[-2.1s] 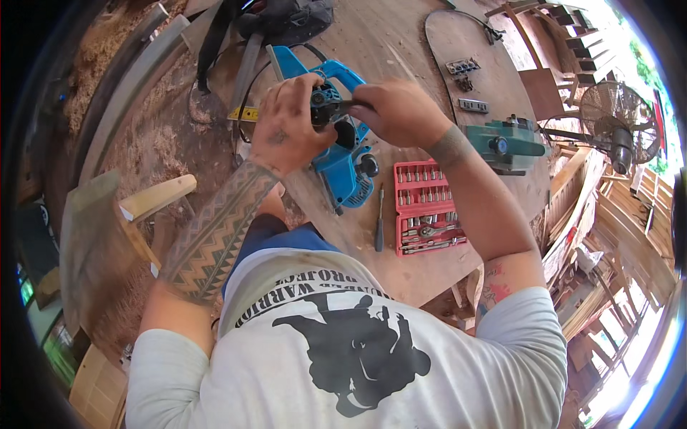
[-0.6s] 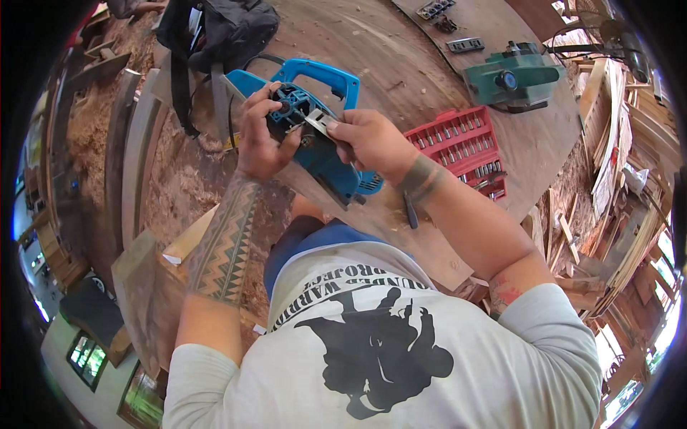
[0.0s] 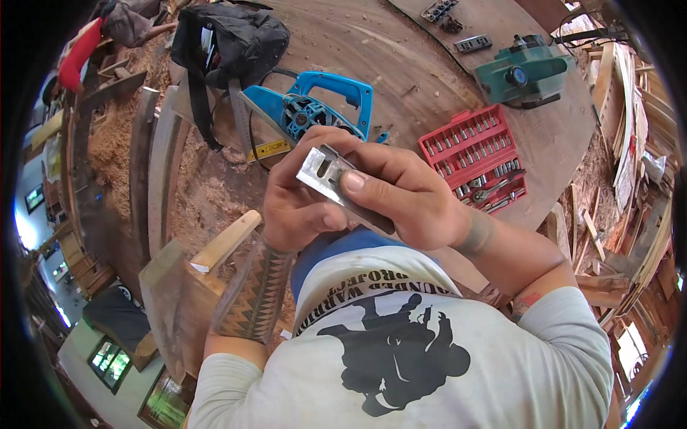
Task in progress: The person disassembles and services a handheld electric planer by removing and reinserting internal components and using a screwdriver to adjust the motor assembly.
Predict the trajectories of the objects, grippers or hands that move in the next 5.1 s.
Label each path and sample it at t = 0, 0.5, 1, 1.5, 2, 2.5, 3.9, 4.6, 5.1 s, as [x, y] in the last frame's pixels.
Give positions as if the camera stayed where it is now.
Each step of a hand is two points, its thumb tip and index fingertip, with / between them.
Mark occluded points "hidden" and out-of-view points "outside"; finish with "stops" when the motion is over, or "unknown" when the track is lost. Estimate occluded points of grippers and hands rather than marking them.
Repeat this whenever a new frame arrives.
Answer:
dark slotted planer blade assembly: [343, 189] [344, 207] [373, 205] [374, 191] [380, 195] [379, 203] [380, 196] [383, 192] [392, 154]
left hand: [343, 222]/[350, 133] [349, 244]/[355, 171] [391, 197]/[370, 168] [385, 171]/[368, 172] [391, 183]/[379, 174] [391, 173]/[376, 178] [391, 180]/[379, 181] [399, 195]/[387, 171] [403, 195]/[360, 114]
right hand: [352, 171]/[311, 176] [357, 190]/[326, 206] [371, 165]/[389, 226] [371, 162]/[383, 212] [375, 169]/[391, 213] [378, 168]/[388, 226] [382, 155]/[389, 216] [382, 157]/[398, 211] [398, 124]/[391, 169]

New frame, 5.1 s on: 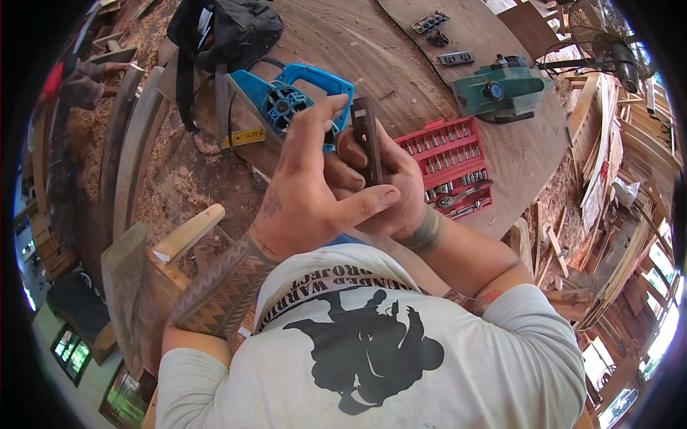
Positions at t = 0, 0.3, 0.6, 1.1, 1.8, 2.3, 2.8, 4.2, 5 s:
dark slotted planer blade assembly: [367, 143] [367, 148] [367, 148] [351, 134] [307, 156] [298, 203] [294, 205] [66, 202] [62, 223]
silver slotted planer blade assembly: [455, 58] [455, 58] [455, 58] [455, 58] [455, 58] [445, 61] [460, 61] [114, 228] [107, 300]
left hand: [374, 183]/[342, 103] [385, 195]/[359, 124] [385, 199]/[365, 130] [319, 122]/[341, 122] [286, 127]/[310, 128] [289, 167]/[311, 170] [303, 183]/[316, 176] [85, 222]/[80, 181] [76, 240]/[70, 216]
right hand: [376, 117]/[365, 156] [379, 126]/[364, 160] [385, 128]/[368, 164] [348, 124]/[333, 115] [352, 134]/[373, 120] [436, 68]/[456, 60] [456, 64]/[468, 55] [172, 202]/[151, 212] [110, 287]/[88, 259]

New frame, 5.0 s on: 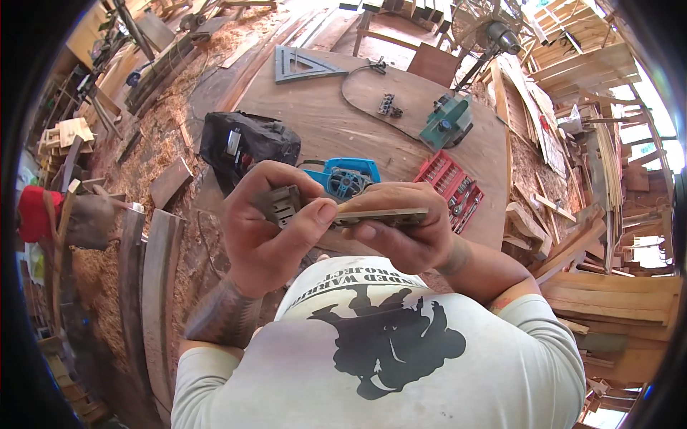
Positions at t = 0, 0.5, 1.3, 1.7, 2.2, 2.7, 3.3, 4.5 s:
dark slotted planer blade assembly: [283, 206] [291, 224] [294, 232] [297, 240] [294, 237] [285, 222] [286, 221] [289, 232]
silver slotted planer blade assembly: [378, 217] [381, 232] [359, 228] [352, 230] [355, 230] [357, 217] [366, 222] [392, 139]
left hand: [326, 201]/[313, 190] [331, 222]/[329, 221] [338, 238]/[328, 229] [343, 234]/[332, 231] [340, 235]/[331, 227] [334, 221]/[320, 215] [327, 223]/[313, 223] [282, 198]/[298, 203]
right hand: [355, 234]/[340, 212] [366, 247]/[350, 227] [374, 226]/[349, 225] [380, 191]/[355, 224] [375, 217]/[362, 225] [365, 233]/[347, 208] [357, 238]/[343, 219] [401, 141]/[393, 143]

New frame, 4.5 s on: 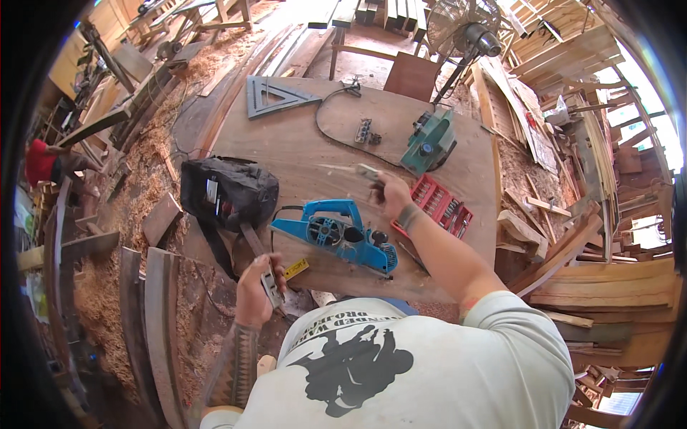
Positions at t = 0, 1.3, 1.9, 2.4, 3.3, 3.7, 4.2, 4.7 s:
dark slotted planer blade assembly: [272, 287] [292, 278] [327, 268] [335, 292] [332, 298] [330, 294] [331, 288] [334, 287]
silver slotted planer blade assembly: [369, 173] [397, 151] [387, 153] stops
left hand: [261, 256]/[278, 258] [281, 256]/[290, 254] [330, 259]/[331, 235] [345, 292]/[346, 271] [340, 298]/[348, 282] [331, 283]/[339, 276] [323, 278]/[337, 267] [348, 301]/[346, 272]
right hand: [379, 172]/[371, 175] [384, 165]/[392, 159] [334, 311]/[312, 211] [345, 331]/[308, 247] [355, 352]/[302, 238] [356, 354]/[304, 234] [356, 352]/[304, 235] [362, 344]/[308, 231]

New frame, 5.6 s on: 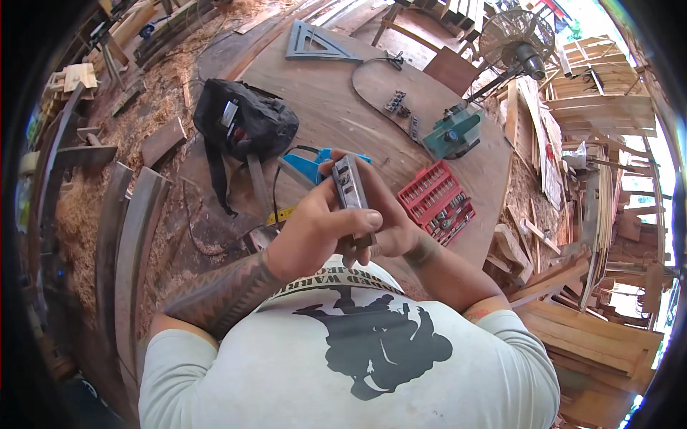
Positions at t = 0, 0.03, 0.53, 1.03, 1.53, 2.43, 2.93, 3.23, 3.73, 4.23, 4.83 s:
blue electric planer: [316, 167] [316, 167] [316, 167] [316, 167] [316, 167] [349, 182] [350, 182] [345, 184] [343, 184] [336, 182] [343, 185]
dark slotted planer blade assembly: [352, 201] [350, 199] [353, 195] [339, 204] [387, 189] [363, 188] [357, 186] [356, 183] [351, 181] [355, 181] [384, 171]
left hand: [371, 221]/[369, 203] [369, 216]/[368, 203] [356, 199]/[363, 196] [345, 205]/[349, 204] [348, 239]/[341, 229] [334, 205]/[327, 199] [338, 191]/[336, 169] [334, 191]/[343, 167] [335, 195]/[342, 180] [338, 194]/[342, 176] [337, 209]/[343, 178]
right hand: [362, 271]/[340, 151] [360, 267]/[339, 150] [371, 249]/[333, 159] [351, 249]/[324, 172] [385, 223]/[382, 163] [364, 192]/[368, 186] [359, 191]/[363, 187] [361, 189]/[364, 187] [360, 188]/[362, 188] [360, 186]/[364, 186] [371, 183]/[387, 166]

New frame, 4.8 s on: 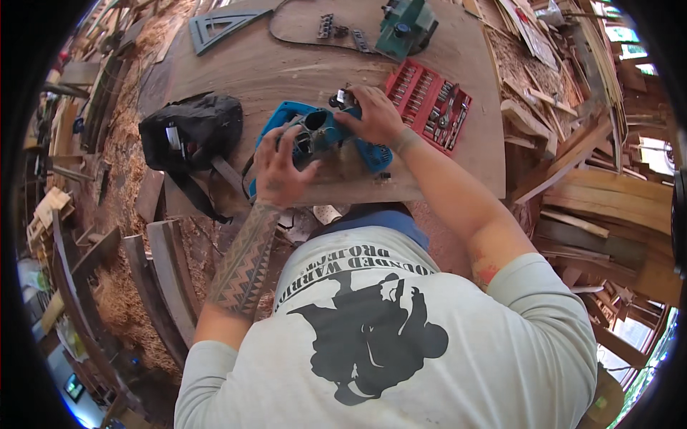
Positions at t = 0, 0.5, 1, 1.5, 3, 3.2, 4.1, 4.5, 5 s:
blue electric planer: [304, 137] [293, 131] [296, 117] [302, 121] [307, 121] [306, 120] [302, 112] stops
dark slotted planer blade assembly: [345, 99] [315, 69] [327, 83] [327, 72] [326, 70] [326, 71] [348, 58] [338, 73] [337, 87]
left hand: [315, 162]/[302, 129] [289, 132]/[272, 109] [304, 133]/[276, 103] [319, 104]/[277, 91] [302, 106]/[279, 104] [303, 107]/[279, 104] [316, 125]/[285, 105] [319, 125]/[283, 107] [314, 127]/[285, 107]
right hand: [337, 118]/[347, 92] [308, 85]/[319, 63] [318, 116]/[330, 80] [327, 104]/[332, 74] [324, 100]/[330, 75] [326, 102]/[326, 78] [376, 23]/[336, 55] [368, 47]/[321, 92] [361, 85]/[323, 107]

